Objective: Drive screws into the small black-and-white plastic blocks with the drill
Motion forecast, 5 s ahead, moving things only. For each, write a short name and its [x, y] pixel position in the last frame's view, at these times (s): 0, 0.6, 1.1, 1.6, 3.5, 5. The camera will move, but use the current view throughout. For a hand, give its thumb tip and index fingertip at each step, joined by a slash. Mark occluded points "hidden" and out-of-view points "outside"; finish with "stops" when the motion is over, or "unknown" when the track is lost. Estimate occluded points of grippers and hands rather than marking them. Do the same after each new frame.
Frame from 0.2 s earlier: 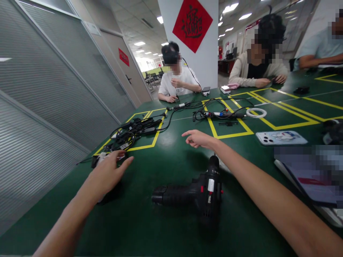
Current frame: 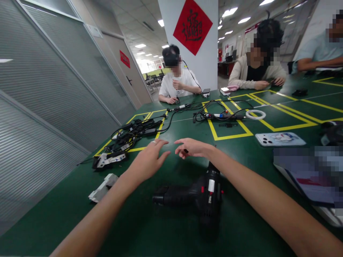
left hand: [170, 152]/[171, 143] [184, 150]/[185, 144] [108, 175]/[104, 173] [111, 180]/[104, 183] unknown
right hand: [179, 152]/[173, 144] [181, 144]/[177, 142] [213, 129]/[212, 124] [212, 130]/[211, 126] stops

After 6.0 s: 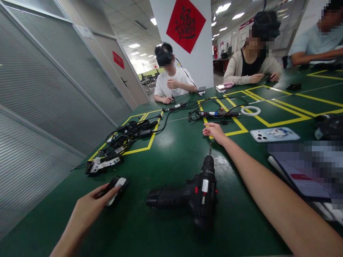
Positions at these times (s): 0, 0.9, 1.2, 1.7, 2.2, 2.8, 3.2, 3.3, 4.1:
black cordless drill: [193, 196] [193, 196] [193, 196] [193, 196] [193, 196] [191, 196] [162, 181] [151, 157] [159, 165]
black-and-white plastic block: [141, 168] [188, 135] [190, 135] [191, 135] [192, 135] [192, 134] [186, 134] [192, 135] [192, 134]
right hand: [206, 129]/[204, 125] [192, 138]/[192, 130] [193, 138]/[194, 132] [191, 138]/[193, 131] [193, 138]/[192, 130] stops

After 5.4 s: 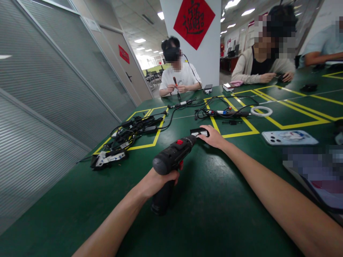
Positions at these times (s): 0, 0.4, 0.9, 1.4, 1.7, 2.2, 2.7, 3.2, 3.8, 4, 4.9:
black cordless drill: [170, 163] [170, 163] [175, 165] [177, 167] [174, 165] [175, 164] [177, 165] [180, 166] [189, 167] [186, 164] [186, 165]
left hand: [179, 177]/[183, 166] [179, 176]/[183, 166] [189, 172]/[188, 167] [190, 175]/[189, 169] [188, 171]/[188, 165] [188, 171]/[190, 164] [189, 172]/[190, 167] [191, 174]/[191, 169] [197, 173]/[195, 169] stops

